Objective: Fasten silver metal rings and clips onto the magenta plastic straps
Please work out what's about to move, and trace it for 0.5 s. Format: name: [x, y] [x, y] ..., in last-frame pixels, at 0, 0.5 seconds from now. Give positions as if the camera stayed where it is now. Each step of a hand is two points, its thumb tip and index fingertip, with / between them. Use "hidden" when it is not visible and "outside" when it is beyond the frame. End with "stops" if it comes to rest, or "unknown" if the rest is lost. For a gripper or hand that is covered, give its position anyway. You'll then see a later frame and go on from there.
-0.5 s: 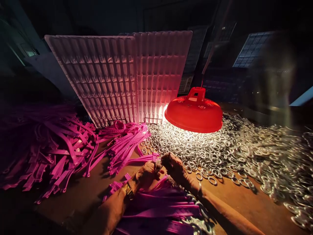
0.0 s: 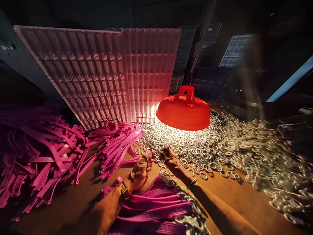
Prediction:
magenta plastic strap: [143, 171] [150, 183]

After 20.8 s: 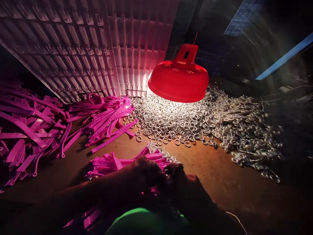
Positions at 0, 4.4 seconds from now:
right hand: [161, 181]/[162, 181] [147, 131]/[147, 133]

